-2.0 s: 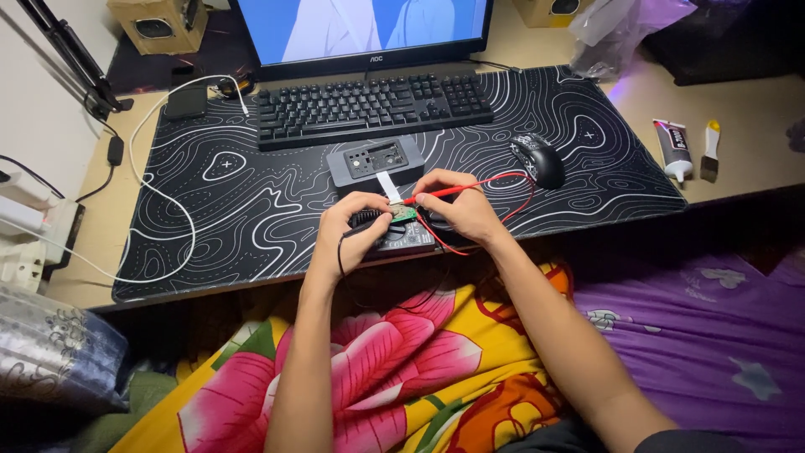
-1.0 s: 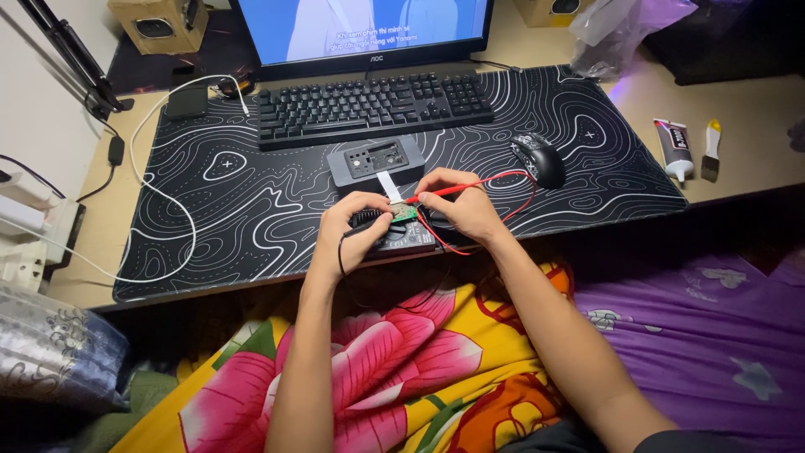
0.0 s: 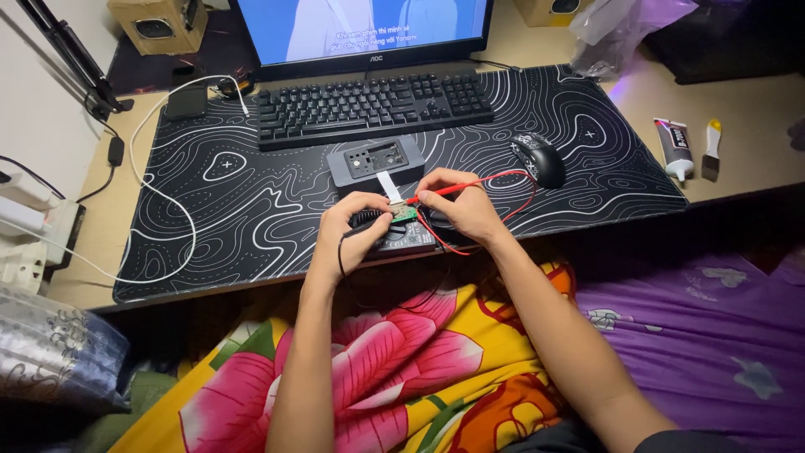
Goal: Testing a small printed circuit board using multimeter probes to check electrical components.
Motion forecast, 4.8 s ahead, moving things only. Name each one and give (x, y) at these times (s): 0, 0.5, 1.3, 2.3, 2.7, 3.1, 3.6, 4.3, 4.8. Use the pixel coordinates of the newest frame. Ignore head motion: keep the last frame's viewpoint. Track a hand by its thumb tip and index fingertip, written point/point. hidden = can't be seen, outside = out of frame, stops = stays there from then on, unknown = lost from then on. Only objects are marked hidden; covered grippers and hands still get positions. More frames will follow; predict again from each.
red multimeter probe: (439, 193) (434, 195) (439, 193) (434, 193) (441, 190) (453, 181) (442, 179) stops
yellow and pink floral blanket: (380, 371) (380, 371) (380, 371) (380, 371) (380, 371) (380, 371) (383, 358) (426, 356) (395, 349)
right hand: (417, 195)/(414, 192) (413, 198)/(409, 191) (418, 193)/(412, 188) (414, 197)/(411, 190) (419, 186)/(417, 190) (449, 177)/(474, 211) (563, 272)/(560, 276) (679, 330)/(667, 326) (539, 378)/(550, 381)

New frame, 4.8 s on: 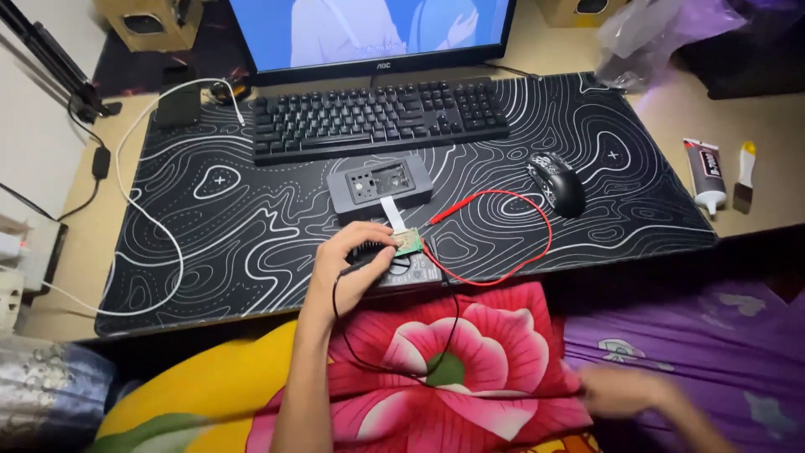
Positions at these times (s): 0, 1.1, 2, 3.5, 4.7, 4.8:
red multimeter probe: (452, 209) (455, 210) (423, 214) (428, 219) (433, 218) (435, 217)
yellow and pink floral blanket: (396, 375) (375, 399) stops
right hand: (547, 415)/(558, 416) (451, 197)/(468, 208) (408, 211)/(407, 214) (413, 218)/(407, 220) stops

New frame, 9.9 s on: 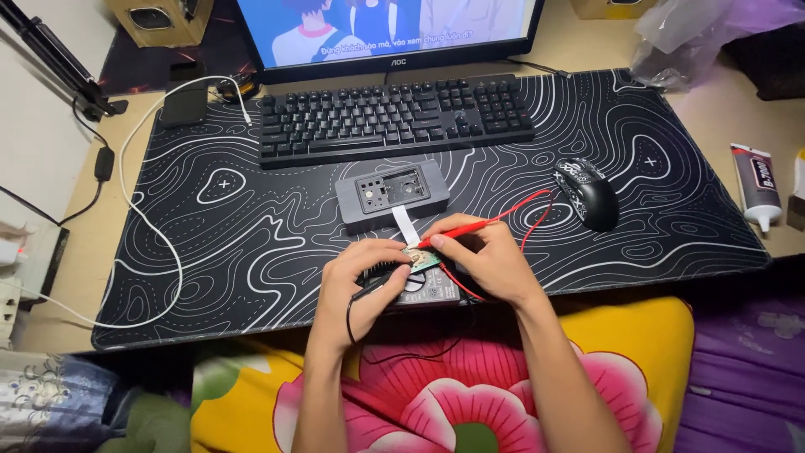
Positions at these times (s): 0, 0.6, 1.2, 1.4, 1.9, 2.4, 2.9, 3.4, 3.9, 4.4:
red multimeter probe: (455, 233) (455, 231) (455, 231) (456, 232) (456, 232) (455, 233) (457, 234) (457, 235) (479, 143) (482, 144)
right hand: (431, 239)/(424, 236) (431, 235)/(424, 234) (430, 236)/(424, 236) (432, 237)/(426, 236) (431, 235)/(425, 236) (431, 237)/(425, 238) (433, 238)/(427, 239) (433, 238)/(428, 242) (470, 134)/(468, 138) (473, 140)/(465, 153)

